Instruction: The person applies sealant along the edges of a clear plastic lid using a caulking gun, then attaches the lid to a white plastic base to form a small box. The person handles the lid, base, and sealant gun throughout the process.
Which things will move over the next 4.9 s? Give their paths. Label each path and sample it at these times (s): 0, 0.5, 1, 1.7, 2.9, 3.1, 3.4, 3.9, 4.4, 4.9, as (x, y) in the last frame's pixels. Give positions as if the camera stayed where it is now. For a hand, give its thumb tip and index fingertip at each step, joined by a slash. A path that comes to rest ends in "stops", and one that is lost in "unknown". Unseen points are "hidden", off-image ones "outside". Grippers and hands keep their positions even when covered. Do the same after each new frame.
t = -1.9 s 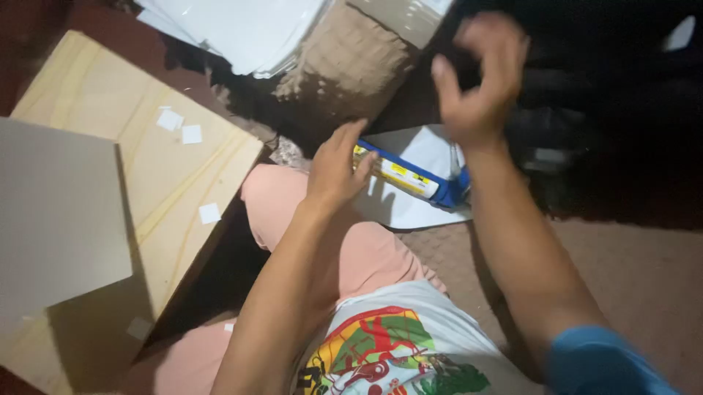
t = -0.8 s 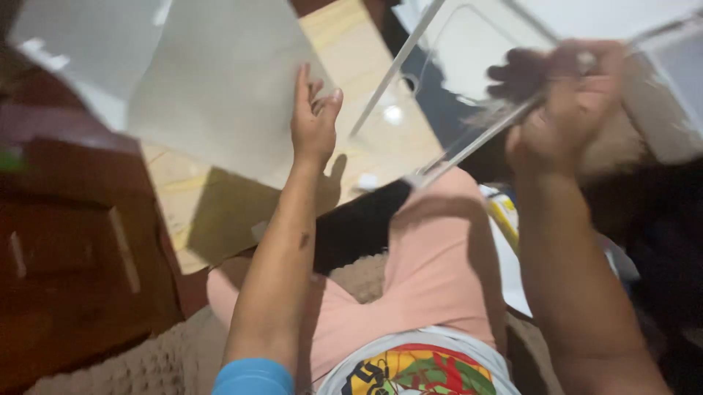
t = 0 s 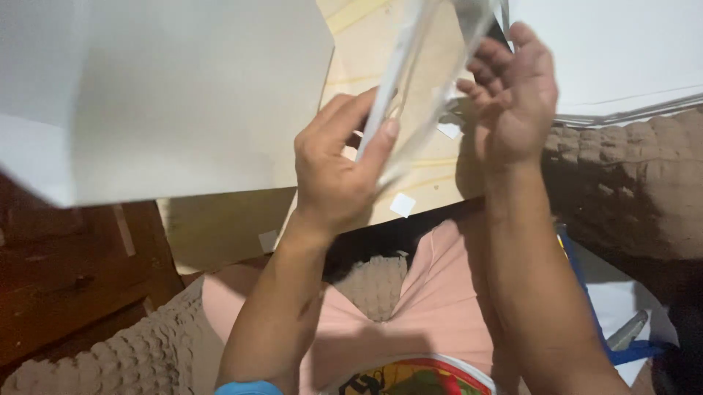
clear plastic lid with white frame: (428, 77) (406, 113) (407, 108) (405, 116) (402, 104) stops
blue caulking gun with yellow-white sealant tube: (582, 291) (582, 291) (582, 291) (582, 291) (659, 362) outside outside (550, 169) (378, 165) (358, 166)
left hand: (392, 124)/(389, 87) (409, 173)/(413, 155) (404, 170)/(413, 160) (412, 180)/(414, 162) (623, 247)/(599, 244) (608, 211)/(596, 206) (615, 169)/(602, 156) (400, 276)/(426, 207) (286, 234)/(329, 205) (253, 211)/(295, 215)
right hand: (534, 53)/(510, 39) (489, 115)/(483, 92) (499, 115)/(493, 91) (495, 127)/(502, 104) (614, 349)/(596, 314) outside/(623, 357) (560, 348)/(563, 319) (408, 240)/(446, 236) (542, 139)/(569, 110) (445, 159)/(464, 119)

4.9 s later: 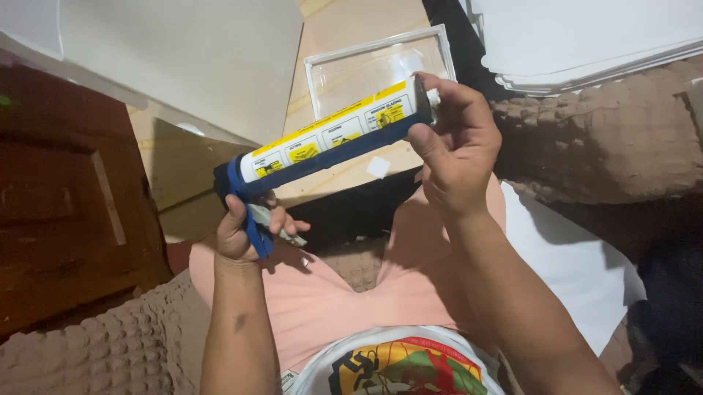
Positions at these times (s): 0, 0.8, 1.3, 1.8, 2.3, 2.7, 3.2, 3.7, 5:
blue caulking gun with yellow-white sealant tube: (316, 144) (323, 139) (327, 133) (328, 133) (322, 130) (340, 134) (389, 86) (378, 69) (360, 67)
left hand: (227, 197)/(271, 199) (273, 208)/(286, 197) (271, 206)/(281, 199) (273, 207)/(284, 193) (277, 206)/(285, 185) (292, 212)/(300, 199) (321, 177)/(333, 176) (330, 160)/(345, 138) (334, 152)/(346, 136)
right hand: (410, 134)/(430, 93) (407, 126)/(430, 82) (407, 120)/(434, 83) (412, 118)/(437, 85) (421, 109)/(440, 70) (466, 113)/(478, 76) (471, 158)/(465, 119) (469, 156)/(459, 126) (476, 147)/(465, 121)

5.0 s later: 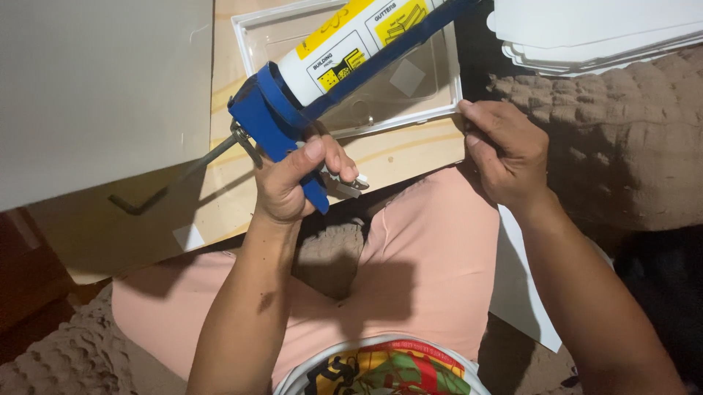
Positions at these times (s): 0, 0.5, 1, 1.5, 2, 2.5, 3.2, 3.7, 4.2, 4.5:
blue caulking gun with yellow-white sealant tube: (368, 53) (370, 50) (370, 52) (371, 50) (383, 53) (358, 131) (361, 123) (335, 57) (311, 28) (313, 18)
left hand: (316, 147)/(328, 124) (317, 147)/(325, 133) (319, 147)/(325, 135) (321, 145)/(326, 135) (314, 158)/(326, 146) (288, 207)/(299, 195) (296, 201)/(304, 185) (273, 176)/(291, 168) (268, 156)/(283, 154) (271, 149)/(282, 144)
right hand: (474, 135)/(464, 105) (470, 136)/(462, 99) (469, 142)/(477, 102) (449, 149)/(445, 106) (517, 134)/(525, 103) (517, 118)/(551, 58) (515, 98)/(538, 61) (459, 23)/(451, 2) (458, 7)/outside (457, 6)/outside

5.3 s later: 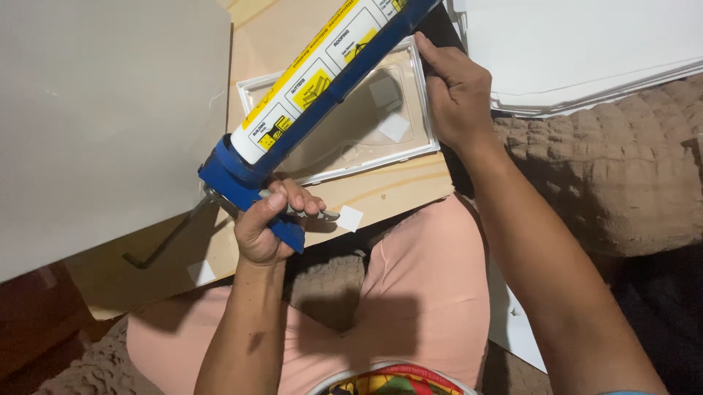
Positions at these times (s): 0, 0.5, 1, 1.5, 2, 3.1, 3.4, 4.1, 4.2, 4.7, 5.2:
blue caulking gun with yellow-white sealant tube: (314, 87) (317, 85) (312, 82) (320, 83) (318, 82) (318, 84) (322, 79) (354, 177) (344, 183) (302, 218) (287, 210)
left hand: (276, 198)/(286, 196) (277, 196)/(287, 196) (277, 193)/(289, 198) (282, 196)/(289, 197) (280, 194)/(291, 196) (282, 193)/(293, 195) (284, 188)/(291, 188) (293, 265)/(304, 260) (284, 271)/(294, 266) (253, 287)/(267, 271) (245, 285)/(253, 278)
right hand: (436, 74)/(416, 36) (436, 69)/(413, 30) (423, 72)/(413, 58) (443, 91)/(424, 53) (438, 106)/(420, 64) (421, 117)/(421, 81) (447, 155)/(437, 142) (612, 183)/(552, 182) (603, 186)/(556, 177) (424, 190)/(437, 134) (403, 177)/(414, 124)

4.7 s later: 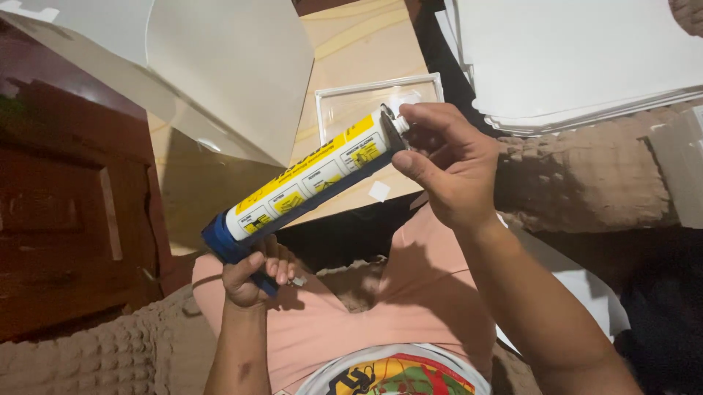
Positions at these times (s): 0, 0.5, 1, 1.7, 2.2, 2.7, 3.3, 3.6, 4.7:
clear plastic lid with white frame: (380, 114) (380, 114) (367, 126) (394, 152) (367, 166) stops
blue caulking gun with yellow-white sealant tube: (300, 189) (288, 181) (264, 153) (307, 158) (329, 77) (323, 73) (331, 68) (335, 68) (326, 73)
left hand: (257, 257)/(269, 245) (250, 255)/(258, 249) (225, 242)/(237, 235) (241, 256)/(256, 255) (287, 174)/(301, 181) (287, 156)/(300, 150) (295, 152)/(301, 139) (299, 150)/(303, 149) (298, 146)/(303, 146)
right hand: (396, 158)/(407, 112) (381, 149)/(389, 106) (356, 118)/(350, 75) (378, 92)/(381, 73) (417, 108)/(400, 74) (413, 104)/(390, 80) (391, 116)/(395, 110) (387, 113)/(401, 82) (398, 143)/(396, 132)

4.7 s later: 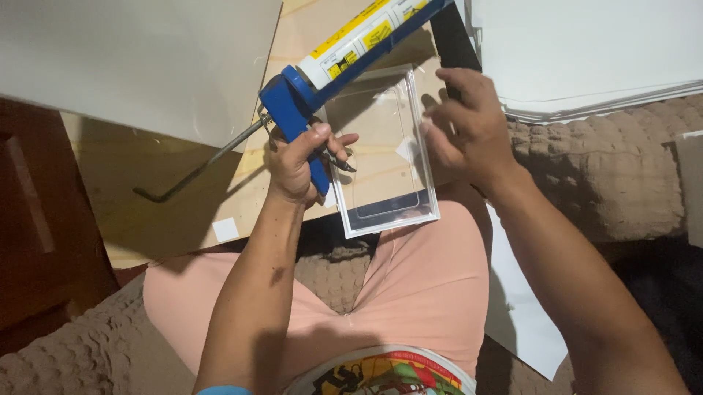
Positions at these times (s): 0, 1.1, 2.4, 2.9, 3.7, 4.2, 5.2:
blue caulking gun with yellow-white sealant tube: (362, 46) (366, 43) (374, 43) (373, 122) (357, 144) (364, 101) (373, 68)
left hand: (323, 127)/(328, 126) (325, 124)/(329, 131) (329, 126)/(334, 126) (304, 198)/(313, 202) (293, 214)/(307, 188) (295, 193)/(309, 184) (324, 149)/(339, 157)
right hand: (427, 132)/(428, 119) (437, 131)/(424, 86) (422, 139)/(424, 109) (509, 101)/(559, 37) (479, 126)/(506, 81) (520, 130)/(540, 96) (454, 160)/(429, 127)

